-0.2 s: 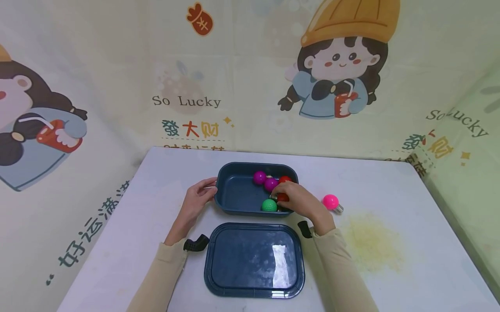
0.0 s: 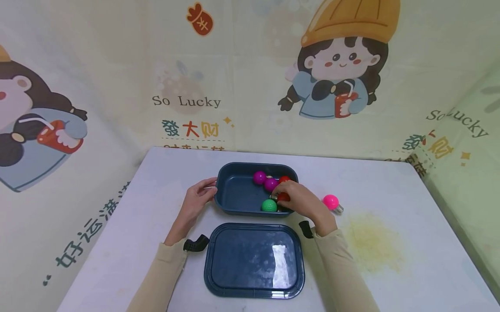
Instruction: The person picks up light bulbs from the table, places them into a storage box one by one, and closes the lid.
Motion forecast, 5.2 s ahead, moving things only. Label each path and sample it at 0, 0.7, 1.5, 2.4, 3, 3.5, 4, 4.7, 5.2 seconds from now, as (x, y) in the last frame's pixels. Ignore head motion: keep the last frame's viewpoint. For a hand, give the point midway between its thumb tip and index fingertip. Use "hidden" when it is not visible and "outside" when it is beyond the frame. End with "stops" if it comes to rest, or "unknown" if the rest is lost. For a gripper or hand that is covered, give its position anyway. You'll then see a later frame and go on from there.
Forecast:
pink light bulb: (331, 203) (331, 203) (331, 203) (333, 202) (331, 202) (322, 194) (309, 190) (287, 189) (276, 190)
right hand: (275, 202) (295, 196) (318, 200) (331, 207) (329, 206) (321, 199) (307, 193) (284, 192) (273, 191)

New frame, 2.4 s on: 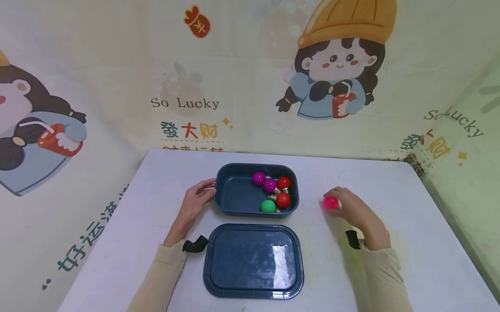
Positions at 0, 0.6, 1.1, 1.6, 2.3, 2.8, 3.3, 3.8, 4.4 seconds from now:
pink light bulb: (331, 203) (329, 202) (319, 195) (306, 190) (285, 190) (274, 191) (267, 191) (262, 190) (257, 192)
right hand: (329, 207) (328, 207) (319, 199) (305, 193) (283, 192) (272, 192) (263, 193) (259, 193) (254, 193)

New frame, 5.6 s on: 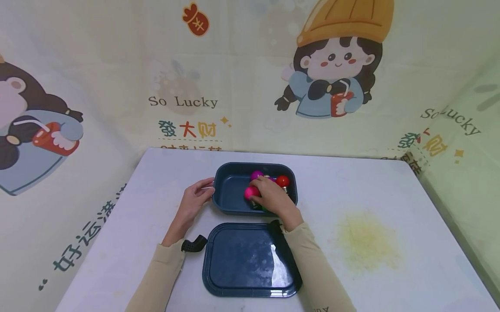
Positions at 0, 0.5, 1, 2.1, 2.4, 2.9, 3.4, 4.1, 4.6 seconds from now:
pink light bulb: (252, 194) (239, 203) stops
left hand: (213, 184) (213, 184) (213, 184) (202, 187) (200, 194) (200, 205) (200, 220) (203, 229) (208, 235)
right hand: (250, 195) (251, 195) (253, 194) (272, 193) (282, 197) (296, 205) (303, 218) (297, 234) (295, 240)

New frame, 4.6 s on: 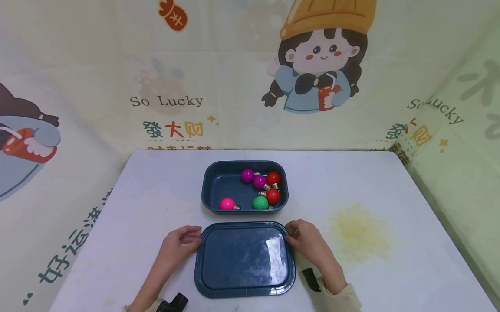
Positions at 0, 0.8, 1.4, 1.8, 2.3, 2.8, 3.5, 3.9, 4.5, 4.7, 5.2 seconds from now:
dark blue box lid: (245, 259) (245, 259) (245, 258) (246, 255) (248, 251) (249, 242) (248, 234) (247, 224) (245, 204) (244, 199) (244, 197)
left hand: (199, 237) (199, 241) (198, 240) (197, 236) (196, 232) (195, 224) (197, 219) (196, 214) (191, 208) stops
right hand: (287, 238) (288, 238) (288, 234) (289, 228) (292, 225) (296, 221) (296, 217) (297, 214) (294, 213) stops

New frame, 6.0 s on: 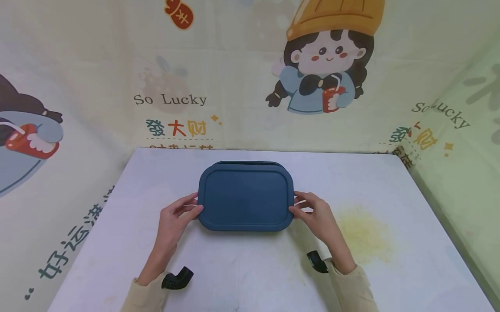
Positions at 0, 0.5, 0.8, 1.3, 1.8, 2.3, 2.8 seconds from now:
dark blue box lid: (245, 198) (245, 193) (246, 190) (247, 187) stops
left hand: (197, 201) (200, 196) (203, 194) (205, 188) (204, 186) stops
right hand: (292, 203) (290, 195) (290, 193) (288, 187) (287, 184) stops

